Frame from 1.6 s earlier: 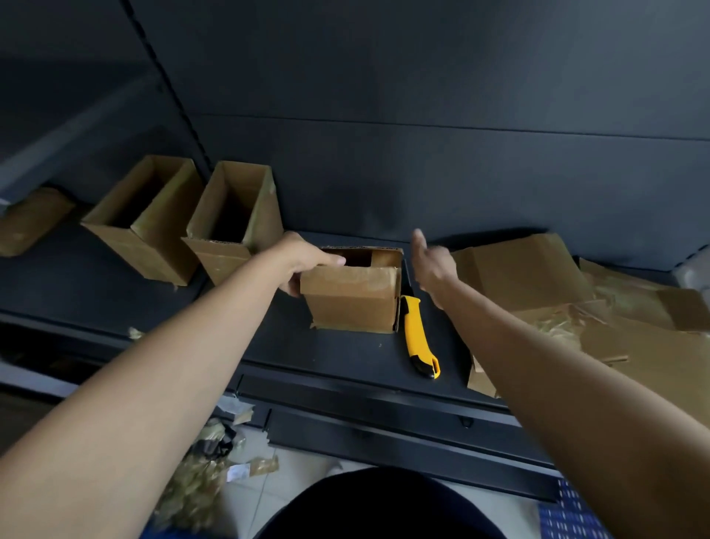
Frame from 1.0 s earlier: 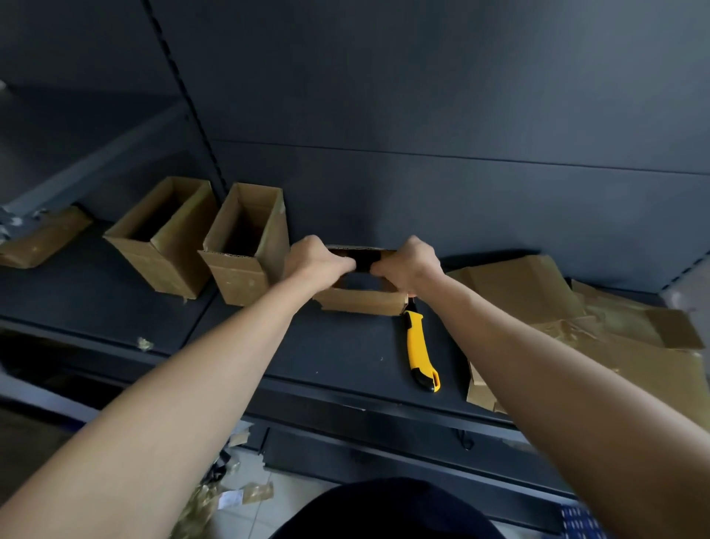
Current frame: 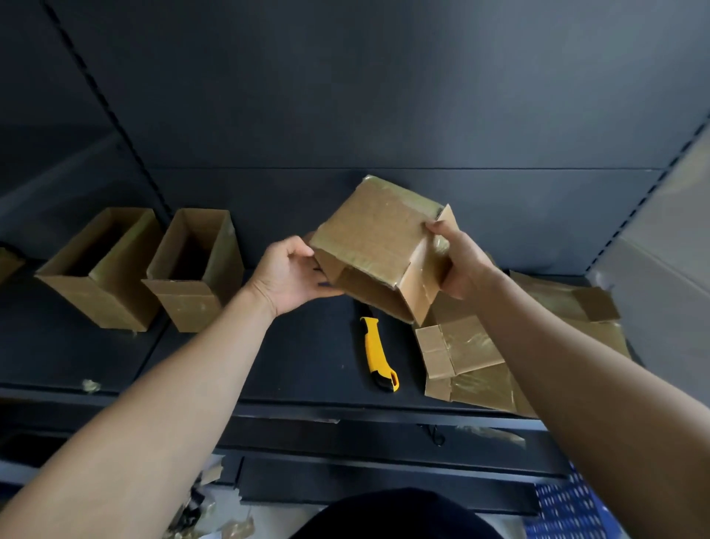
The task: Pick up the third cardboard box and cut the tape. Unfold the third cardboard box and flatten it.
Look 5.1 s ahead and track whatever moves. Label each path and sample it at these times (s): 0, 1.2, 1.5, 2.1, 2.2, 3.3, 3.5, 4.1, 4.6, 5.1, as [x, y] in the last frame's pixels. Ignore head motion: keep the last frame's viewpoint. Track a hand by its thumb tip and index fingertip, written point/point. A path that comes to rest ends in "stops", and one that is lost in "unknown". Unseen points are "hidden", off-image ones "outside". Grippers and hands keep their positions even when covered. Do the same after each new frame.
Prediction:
small brown cardboard box: [383, 247] [470, 311] [455, 324] stops
small brown cardboard box: [194, 267] [194, 267] [194, 267] [199, 266] [213, 270] [290, 287] [285, 305] [281, 310] stops
yellow and black utility knife: [377, 350] [377, 350] [377, 350] [378, 356] [379, 358] [366, 295] [365, 296] [262, 273] [339, 211] [417, 215]
left hand: [316, 254]/[335, 241] [434, 305]/[420, 289] [359, 264]/[363, 254] [201, 275]/[201, 262] [200, 269]/[198, 254] [216, 245]/[222, 268] [197, 239]/[215, 266] [265, 297]/[235, 255] [263, 294]/[236, 253] [260, 291]/[266, 256]
right hand: [418, 223]/[421, 236] [531, 304]/[567, 297] [432, 253]/[428, 241] [364, 342]/[379, 314] [363, 336]/[371, 323] [318, 246]/[341, 251] [310, 253]/[335, 256] [272, 263]/[297, 275] [300, 255]/[303, 259] [349, 254]/[372, 258]

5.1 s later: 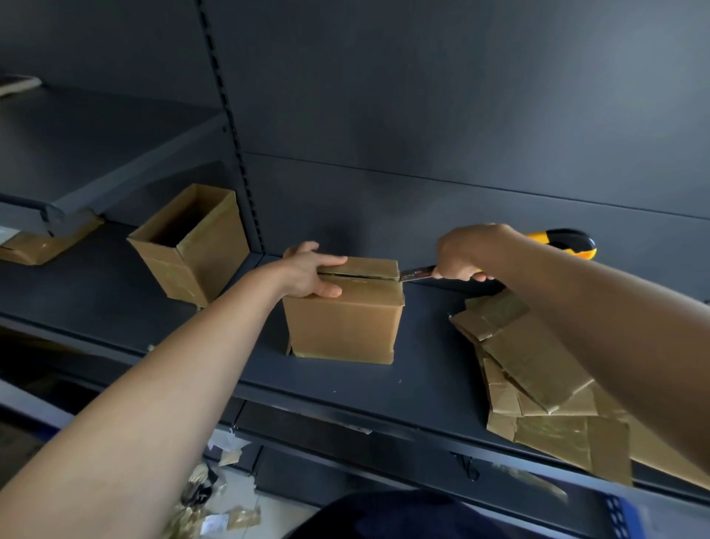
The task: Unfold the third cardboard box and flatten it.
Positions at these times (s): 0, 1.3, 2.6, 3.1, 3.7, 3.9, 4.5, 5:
small brown cardboard box: [345, 310] [379, 313] [368, 309] [369, 314] [373, 311] [370, 308] stops
yellow and black utility knife: [532, 242] [472, 296] [507, 312] [495, 312] [492, 304] [498, 324] [526, 309] hidden
left hand: [339, 291]/[345, 256] [426, 304]/[354, 255] [356, 297]/[385, 277] [375, 325]/[382, 288] [376, 318]/[384, 291] [380, 313]/[384, 287] [379, 261]/[366, 277] [382, 263]/[371, 272]
right hand: [439, 270]/[466, 278] [420, 253]/[427, 271] [451, 281]/[465, 306] [443, 297]/[468, 315] [443, 295]/[472, 310] [438, 317]/[471, 329] [472, 262]/[481, 300] [439, 285]/[454, 300]

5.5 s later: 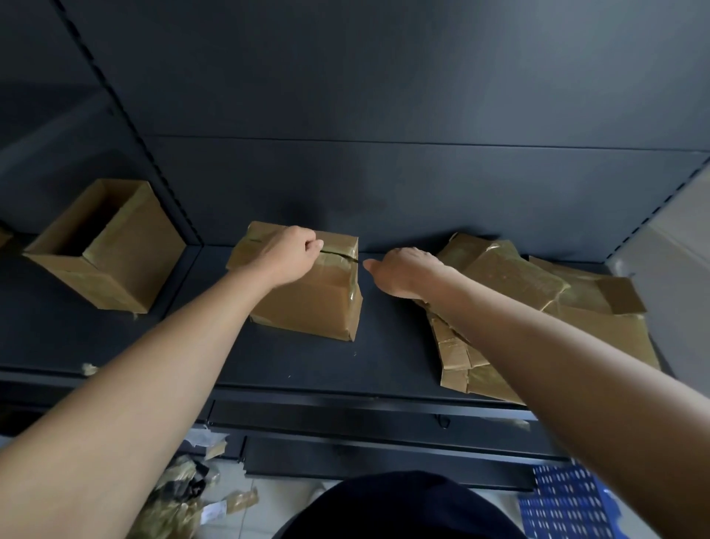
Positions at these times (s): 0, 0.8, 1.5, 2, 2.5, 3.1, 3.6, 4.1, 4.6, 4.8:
small brown cardboard box: [302, 282] [299, 284] [325, 283] [291, 300] [267, 306] [267, 309] [272, 307] stops
yellow and black utility knife: hidden hidden [406, 296] [397, 311] [418, 288] [392, 276] [377, 280] [428, 278] [332, 280] [327, 277]
left hand: [317, 239]/[302, 255] [307, 238]/[294, 258] [327, 244]/[320, 225] [313, 260]/[273, 238] [281, 293]/[289, 243] [300, 286]/[306, 277] [300, 286]/[305, 278] [294, 275]/[309, 261] [295, 263]/[299, 253] [293, 261]/[294, 255]
right hand: [367, 256]/[389, 265] [388, 247]/[411, 252] [354, 256]/[360, 265] [342, 253]/[364, 275] [351, 235]/[368, 261] [346, 268]/[364, 279] [331, 276]/[348, 287] [360, 264]/[374, 290] [345, 271]/[362, 289] [335, 271]/[353, 282]

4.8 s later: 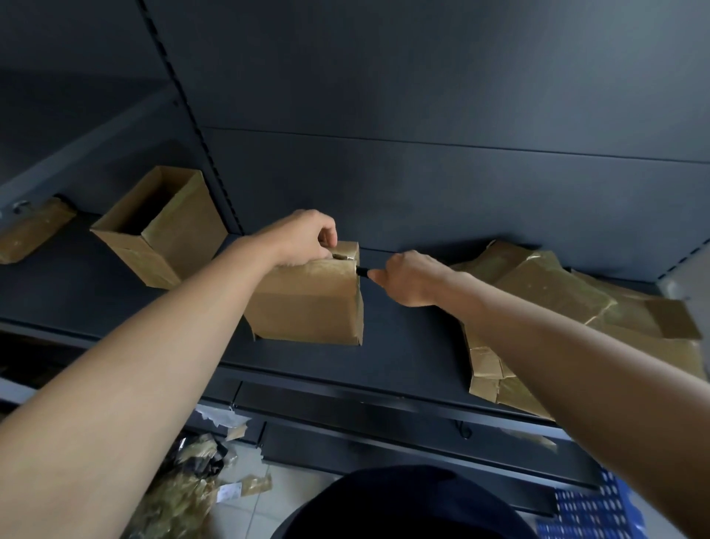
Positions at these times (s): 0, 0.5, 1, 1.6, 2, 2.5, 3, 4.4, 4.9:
small brown cardboard box: [306, 293] [299, 292] [293, 292] [294, 296] [275, 239] [282, 251] [336, 279] [522, 332] [526, 320]
yellow and black utility knife: [365, 272] [437, 318] [398, 344] [381, 330] stops
left hand: [332, 255]/[335, 249] [332, 249]/[327, 245] [276, 257]/[215, 230] [284, 257]/[246, 243] [253, 209]/[230, 212] [223, 209]/[228, 200] [231, 205]/[256, 220] [482, 320]/[466, 297] [486, 319]/[476, 292]
right hand: [373, 268]/[389, 280] [399, 259]/[403, 265] [373, 286]/[385, 300] [307, 268]/[341, 269] [332, 225]/[332, 213] [345, 265]/[323, 249] [367, 238]/[384, 244] [547, 328]/[591, 321] [552, 315]/[578, 312]

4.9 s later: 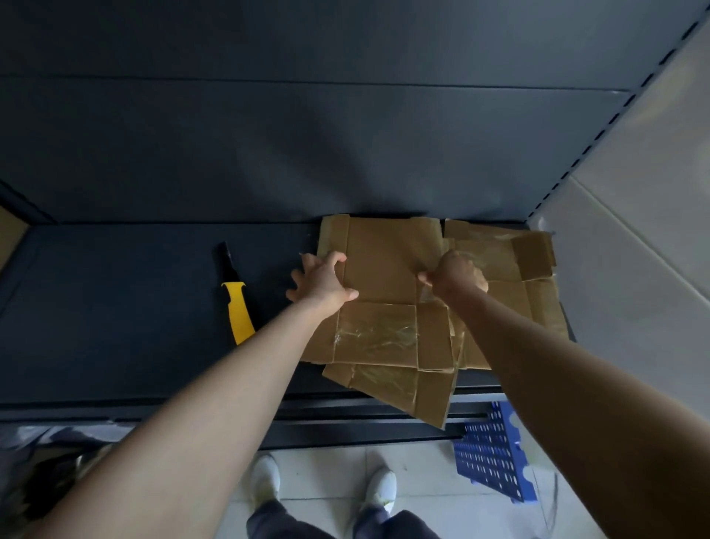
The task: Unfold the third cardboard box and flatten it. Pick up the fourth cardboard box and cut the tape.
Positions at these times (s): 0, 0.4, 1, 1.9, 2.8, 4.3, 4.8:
small brown cardboard box: [380, 291] [381, 290] [348, 301] stops
small brown cardboard box: [10, 233] [10, 233] [10, 233] [98, 230] [215, 246] [273, 244] [270, 244]
yellow and black utility knife: [237, 309] [237, 309] [237, 309] [237, 309] [173, 268] [161, 171] [154, 126]
left hand: [354, 290]/[344, 260] [354, 287]/[342, 257] [168, 221]/[171, 208] outside [39, 337]/[60, 333] [132, 270]/[114, 183] [134, 269]/[119, 184]
right hand: [422, 274]/[449, 266] [427, 264]/[455, 259] [237, 228]/[255, 212] [99, 250]/[120, 237] [171, 235]/[181, 252] [110, 205]/[139, 205] [148, 177]/[161, 186]

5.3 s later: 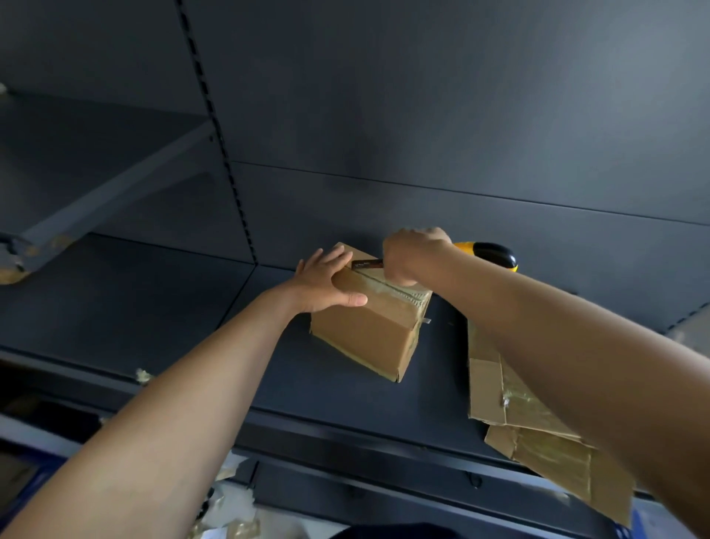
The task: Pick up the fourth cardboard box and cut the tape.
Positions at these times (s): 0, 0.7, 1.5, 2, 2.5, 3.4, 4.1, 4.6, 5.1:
small brown cardboard box: [371, 313] [371, 313] [370, 314] [372, 326] [368, 333] [356, 330] [363, 332] [361, 331] [353, 321]
yellow and black utility knife: [468, 252] [504, 263] [453, 264] [414, 275] [490, 250] [501, 319] [487, 330] [468, 340] [503, 351]
left hand: [366, 298]/[352, 249] [367, 298]/[354, 249] [434, 318]/[396, 274] [394, 344]/[353, 272] [341, 347]/[355, 280] [371, 332]/[391, 296] [362, 349]/[385, 311] [358, 344]/[384, 312] [356, 334]/[376, 297]
right hand: [400, 264]/[396, 268] [429, 283]/[433, 291] [480, 277]/[477, 275] [428, 279]/[426, 284] [425, 285]/[414, 278] [455, 289]/[477, 316] [444, 313]/[473, 332] [424, 321]/[454, 338] [445, 329]/[478, 352]

